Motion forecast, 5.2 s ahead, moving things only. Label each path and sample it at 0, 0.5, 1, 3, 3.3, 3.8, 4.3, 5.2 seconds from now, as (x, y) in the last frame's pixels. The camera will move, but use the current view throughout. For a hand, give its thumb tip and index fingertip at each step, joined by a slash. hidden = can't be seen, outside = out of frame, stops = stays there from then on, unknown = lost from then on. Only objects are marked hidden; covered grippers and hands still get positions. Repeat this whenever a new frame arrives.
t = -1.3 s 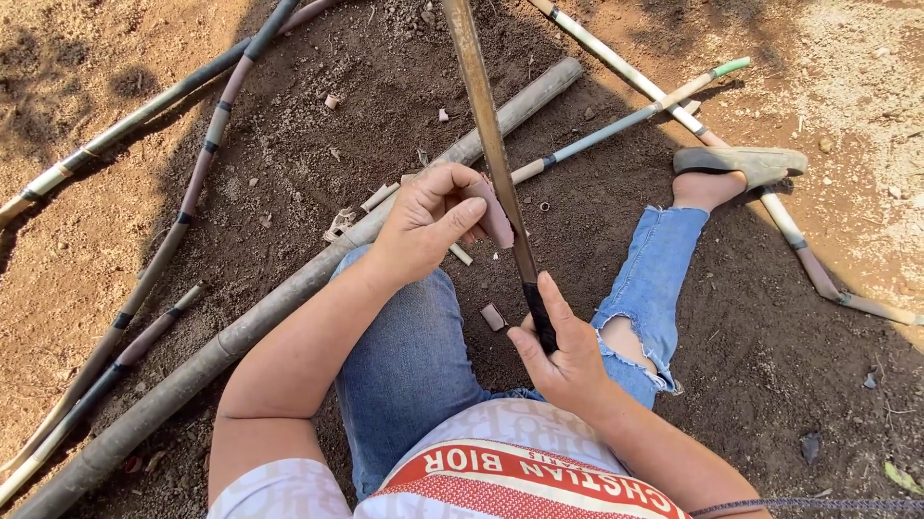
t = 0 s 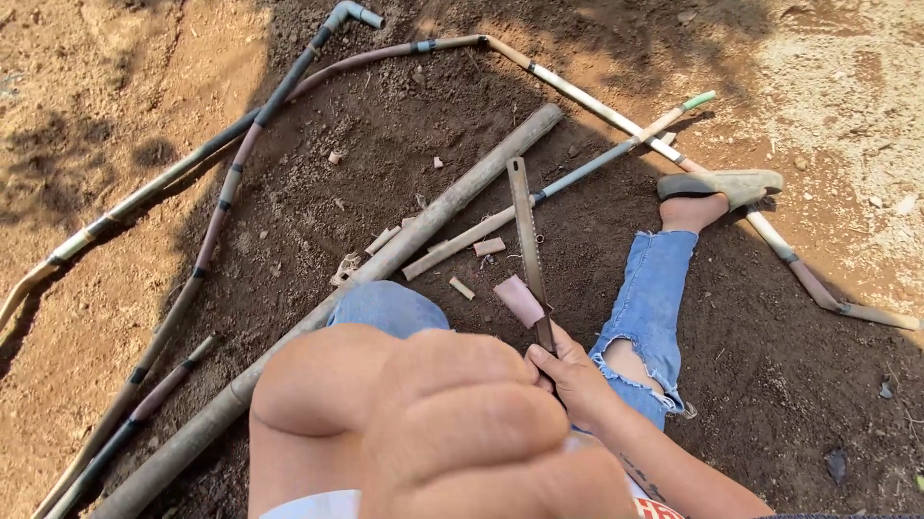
hacksaw blade with black handle: (531, 267) (533, 288) (539, 283) (552, 285) (557, 272) (569, 218) (538, 217) (545, 311)
short pink plastic pipe piece: (518, 301) (519, 315) (526, 316) (537, 302) (541, 289) (547, 248) (526, 258) (518, 263)
right hand: (534, 352)/(523, 324) (533, 362)/(526, 334) (532, 343)/(523, 316) (546, 354)/(534, 326) (552, 340)/(543, 308) (560, 301)/(553, 255) (543, 305)/(538, 259) (537, 372)/(514, 346)

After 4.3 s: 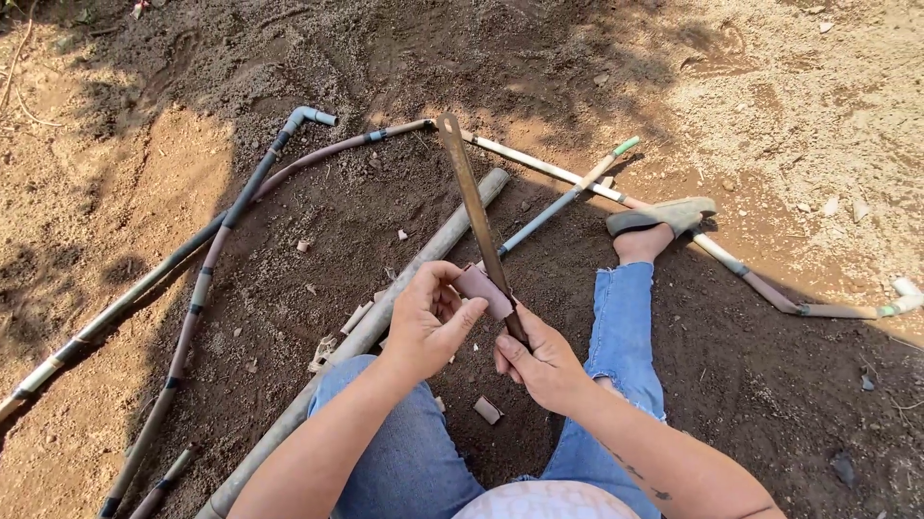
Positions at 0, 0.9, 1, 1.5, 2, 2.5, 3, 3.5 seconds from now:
hacksaw blade with black handle: (489, 254) (513, 343) (513, 352) (506, 344) (485, 339) (487, 294) (468, 302) (519, 265)
short pink plastic pipe piece: (484, 293) (478, 299) (476, 301) (462, 285) (439, 276) (473, 311) (450, 296) (453, 296)
left hand: (481, 301)/(463, 277) (460, 284)/(466, 295) (459, 283)/(464, 296) (441, 271)/(451, 282) (422, 267)/(427, 279) (446, 292)/(452, 301) (421, 280)/(432, 289) (430, 295)/(440, 302)
right hand: (505, 335)/(496, 292) (511, 403)/(488, 381) (512, 412)/(488, 394) (542, 398)/(488, 420) (534, 403)/(490, 411) (539, 381)/(493, 393) (523, 393)/(485, 423) (552, 368)/(510, 385)

